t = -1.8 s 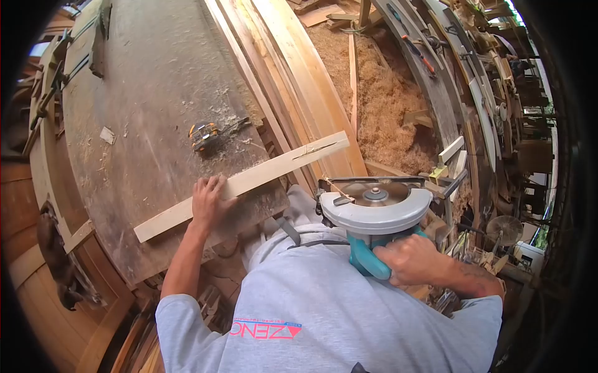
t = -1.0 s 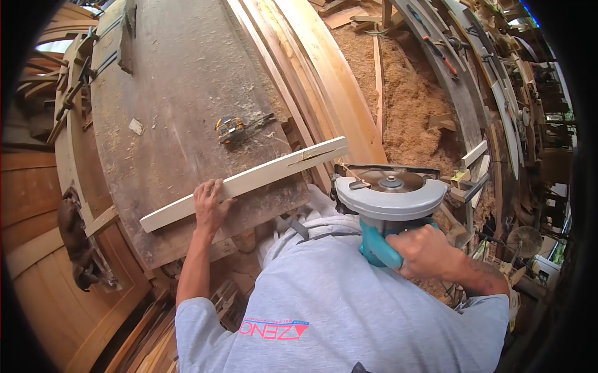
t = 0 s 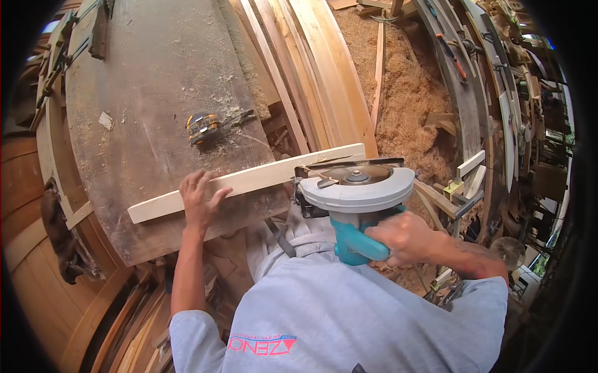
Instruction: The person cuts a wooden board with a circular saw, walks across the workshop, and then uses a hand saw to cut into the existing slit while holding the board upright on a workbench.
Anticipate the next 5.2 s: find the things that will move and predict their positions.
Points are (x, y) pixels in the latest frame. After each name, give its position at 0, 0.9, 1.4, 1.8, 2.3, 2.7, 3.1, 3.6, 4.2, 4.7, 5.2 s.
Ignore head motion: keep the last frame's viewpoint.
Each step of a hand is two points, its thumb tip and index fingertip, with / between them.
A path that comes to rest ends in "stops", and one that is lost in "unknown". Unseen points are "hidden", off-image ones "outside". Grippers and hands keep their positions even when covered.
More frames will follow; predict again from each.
teal and silver circular saw: (355, 200) (345, 193) (344, 192) (342, 191) (343, 191) (342, 190) (340, 188) (339, 190) (339, 194) (338, 196) (335, 198)
left hand: (227, 186)/(212, 172) (194, 175)/(196, 185) stops
right hand: (380, 252)/(371, 235) (371, 240)/(361, 225) (368, 237)/(361, 225) (368, 238)/(358, 223) (370, 241)/(357, 224) (371, 240)/(358, 222) (373, 237)/(359, 219) (373, 231)/(361, 218) (364, 238)/(362, 229) (360, 245)/(356, 233) (354, 248)/(351, 237)

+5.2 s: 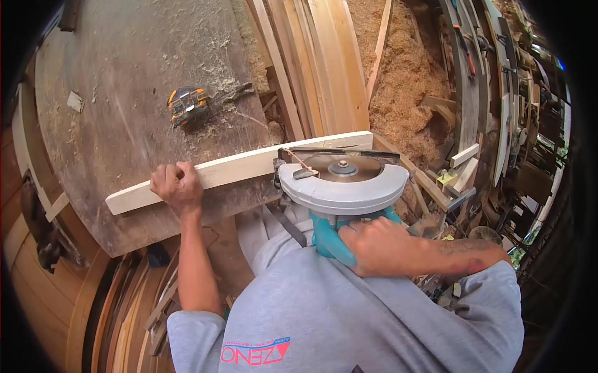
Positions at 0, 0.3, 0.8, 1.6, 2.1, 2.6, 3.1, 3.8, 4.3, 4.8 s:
right hand: (358, 251)/(356, 239) (359, 249)/(358, 239) (353, 256)/(355, 241) (355, 254)/(355, 239) (361, 250)/(362, 236) (364, 247)/(362, 234) (366, 248)/(362, 233) (373, 249)/(364, 230) (372, 245)/(365, 229) (371, 243)/(367, 226)

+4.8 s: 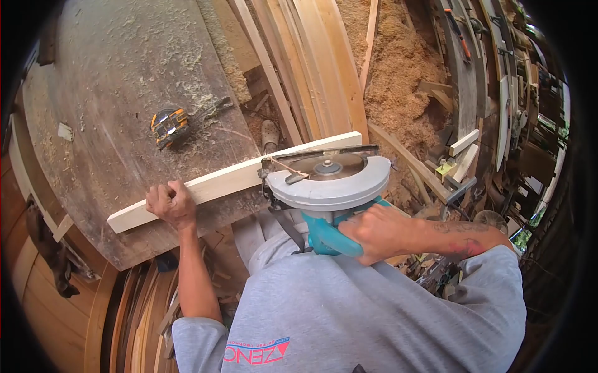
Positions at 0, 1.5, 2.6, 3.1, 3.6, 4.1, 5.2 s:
right hand: (361, 249)/(356, 233) (363, 238)/(362, 227) (363, 235)/(364, 225) (361, 235)/(365, 224) (363, 232)/(366, 224) (362, 233)/(366, 223) (360, 240)/(360, 230)

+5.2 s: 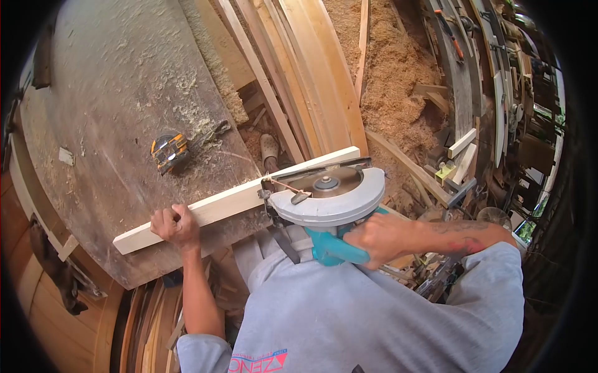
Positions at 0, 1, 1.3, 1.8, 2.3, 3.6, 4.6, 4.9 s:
pale wooden board with a slit: (236, 200) (231, 200) (229, 200) (230, 200) (213, 210) (140, 234) (170, 208) (168, 212)
teal and silver circular saw: (328, 209) (328, 209) (343, 214) (389, 256) (387, 267) (305, 333) (325, 345) (320, 342)
left hand: (174, 206)/(178, 215) (173, 204)/(177, 214) (174, 202)/(178, 212) (203, 196)/(188, 195) (234, 211)/(223, 193) (162, 227)/(166, 211) (208, 175)/(206, 169) (212, 172)/(202, 162)
right hand: (361, 254)/(361, 244) (358, 257)/(359, 248) (364, 267)/(364, 257) (383, 303)/(387, 295) (377, 309)/(381, 305) (290, 353)/(294, 354) (307, 351)/(311, 350) (308, 347)/(310, 347)

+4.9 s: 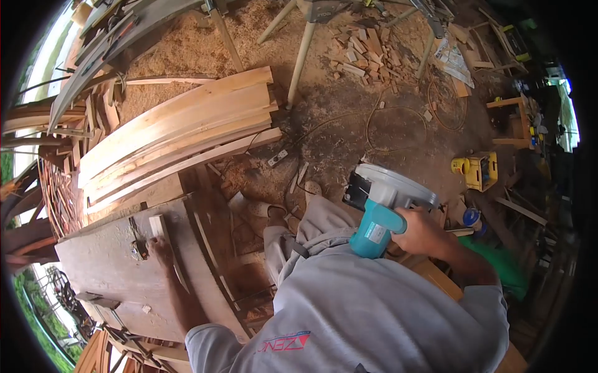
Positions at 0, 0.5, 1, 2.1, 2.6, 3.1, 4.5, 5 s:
pale wooden board with a slit: (179, 272) (185, 282) (178, 258) hidden hidden hidden (510, 127) (517, 65)
teal and silver circular saw: (386, 207) (376, 173) (312, 118) (301, 126) (297, 131) stops
left hand: (159, 233)/(157, 236) (178, 232)/(172, 233) (176, 243)/(172, 244) (190, 262)/(178, 272) (219, 226)/(204, 231) (275, 171)/(259, 167) (508, 121)/(506, 126) (529, 75)/(526, 74)
right hand: (394, 230)/(397, 225) (388, 183)/(386, 176) (312, 125)/(313, 123) (295, 139)/(294, 135) (308, 155)/(308, 153) (428, 219)/(430, 219) (524, 171)/(523, 170) (519, 119)/(514, 118)

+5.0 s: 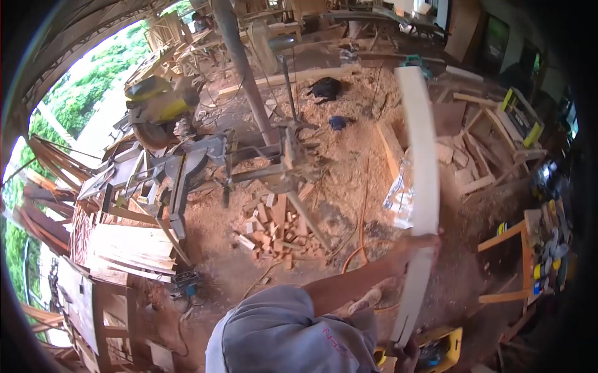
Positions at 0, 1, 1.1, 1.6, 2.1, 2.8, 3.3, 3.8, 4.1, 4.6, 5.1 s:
pale wooden board with a slit: (425, 213) (334, 85) (334, 73) (328, 111) (321, 123) (319, 84) (333, 64) (366, 23) (384, 22) (402, 25) (413, 29)
left hand: (437, 237)/(438, 232) (351, 99)/(348, 98) (350, 88)/(346, 89) (329, 125)/(325, 126) (330, 118)/(329, 123) (323, 83)/(322, 86) (334, 65)/(333, 67) (369, 26)/(369, 26) (383, 20)/(384, 19) (404, 26)/(403, 24) (418, 33)/(417, 33)
right hand: (396, 341)/(399, 333) (424, 222)/(428, 229) (423, 215)/(427, 223) (406, 161)/(408, 165) (384, 102)/(386, 105) (370, 66)/(372, 68) (387, 58)/(389, 61) (402, 74)/(404, 75) (393, 65)/(392, 64) (423, 68)/(424, 70) (448, 55)/(449, 57)

